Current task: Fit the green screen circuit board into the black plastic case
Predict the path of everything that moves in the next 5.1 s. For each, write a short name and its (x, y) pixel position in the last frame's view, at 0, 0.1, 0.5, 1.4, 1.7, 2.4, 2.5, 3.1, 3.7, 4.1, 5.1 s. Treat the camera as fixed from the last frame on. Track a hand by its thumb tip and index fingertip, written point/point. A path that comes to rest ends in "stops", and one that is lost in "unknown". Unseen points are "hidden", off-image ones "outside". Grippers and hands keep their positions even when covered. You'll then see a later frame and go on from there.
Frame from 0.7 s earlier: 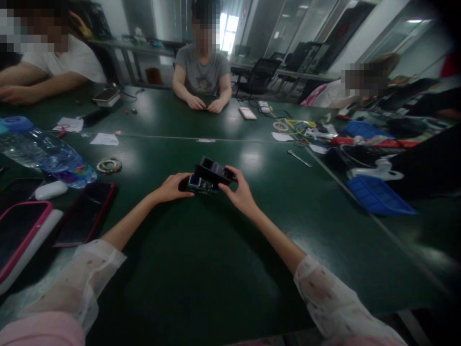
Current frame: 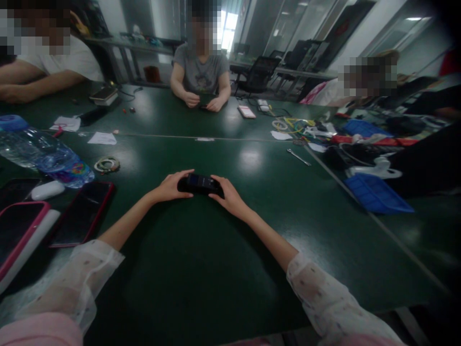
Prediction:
black plastic case: (202, 184) (203, 184) (203, 188) (202, 190) (202, 190) (202, 190) (202, 190) (204, 186) (215, 175) (237, 168) (234, 171)
left hand: (193, 196)/(195, 170) (193, 196)/(195, 170) (191, 184)/(195, 174) (192, 188)/(197, 176) (192, 189)/(197, 178) (191, 189)/(197, 180) (191, 189)/(197, 180) (191, 182)/(195, 179) (191, 195)/(192, 177) stops
right hand: (211, 195)/(211, 176) (211, 195)/(211, 176) (211, 197)/(209, 181) (211, 197)/(208, 182) (212, 197)/(208, 182) (210, 197)/(207, 183) (210, 197)/(207, 182) (211, 197)/(210, 179) (218, 186)/(224, 170) (237, 177)/(245, 166) (236, 179)/(242, 166)

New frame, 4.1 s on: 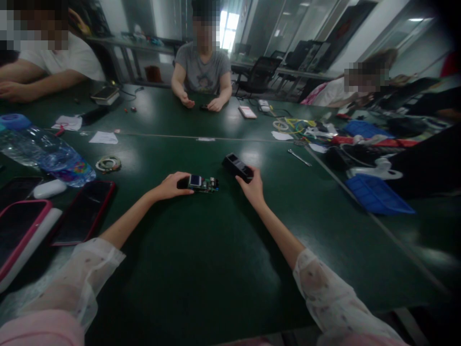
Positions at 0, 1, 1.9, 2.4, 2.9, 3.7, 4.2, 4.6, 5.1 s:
black plastic case: (238, 168) (235, 171) (236, 169) (209, 180) (202, 203) stops
left hand: (191, 192)/(194, 178) (191, 192)/(193, 178) (192, 191)/(196, 175) (191, 194)/(196, 178) (186, 217)/(190, 183) (190, 217)/(191, 190) stops
right hand: (238, 177)/(246, 166) (237, 179)/(243, 166) (237, 177)/(244, 166) (215, 192)/(218, 174) (213, 216)/(211, 195) stops

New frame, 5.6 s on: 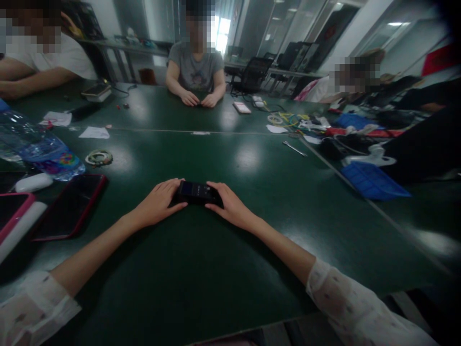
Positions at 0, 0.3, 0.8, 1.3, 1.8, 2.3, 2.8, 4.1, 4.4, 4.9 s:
black plastic case: (198, 192) (202, 191) (242, 161) (238, 169) (235, 169) (235, 169) (234, 169) (200, 193) stops
right hand: (207, 206)/(206, 183) (209, 205)/(209, 184) (243, 173)/(255, 159) (240, 178)/(248, 165) (239, 179)/(246, 165) (239, 179)/(245, 164) (237, 179)/(243, 165) (209, 209)/(207, 186) stops

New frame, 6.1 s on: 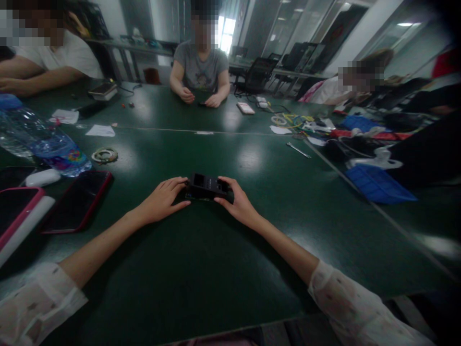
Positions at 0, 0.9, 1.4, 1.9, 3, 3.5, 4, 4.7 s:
black plastic case: (210, 187) (237, 169) (237, 169) (238, 170) (215, 177) (205, 189) stops
right hand: (217, 199)/(219, 178) (240, 179)/(248, 164) (241, 178)/(249, 164) (240, 178)/(249, 166) (223, 191)/(228, 170) (215, 201)/(214, 180) stops

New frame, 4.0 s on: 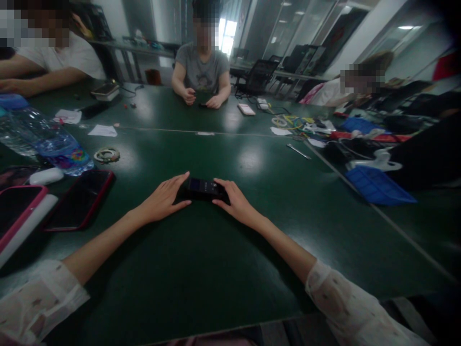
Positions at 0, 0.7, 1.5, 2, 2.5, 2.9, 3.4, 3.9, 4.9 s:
black plastic case: (206, 188) (206, 189) (206, 189) (212, 182) (244, 164) (240, 169) stops
left hand: (190, 203)/(189, 174) (190, 202)/(192, 175) (190, 202)/(191, 175) (190, 203)/(190, 182) stops
right hand: (215, 201)/(213, 180) (215, 201)/(214, 179) (215, 202)/(213, 179) (218, 197)/(221, 176) (244, 175)/(254, 162) (243, 179)/(250, 164) stops

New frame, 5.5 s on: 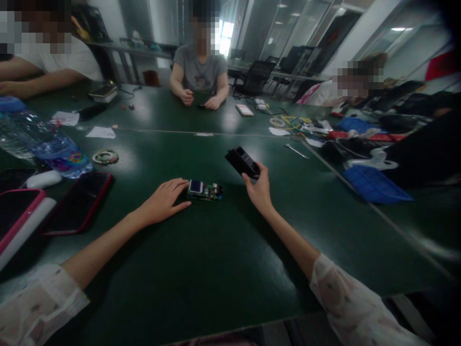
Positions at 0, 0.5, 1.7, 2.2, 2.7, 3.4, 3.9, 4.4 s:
black plastic case: (243, 164) (231, 166) (204, 191) (204, 191) (206, 190) (208, 188) (210, 186) (210, 181)
right hand: (246, 174)/(255, 162) (235, 179)/(244, 163) (213, 204)/(211, 182) (214, 204)/(212, 183) (214, 203)/(213, 182) (215, 200)/(216, 180) (217, 198)/(218, 178) (220, 196)/(222, 175)

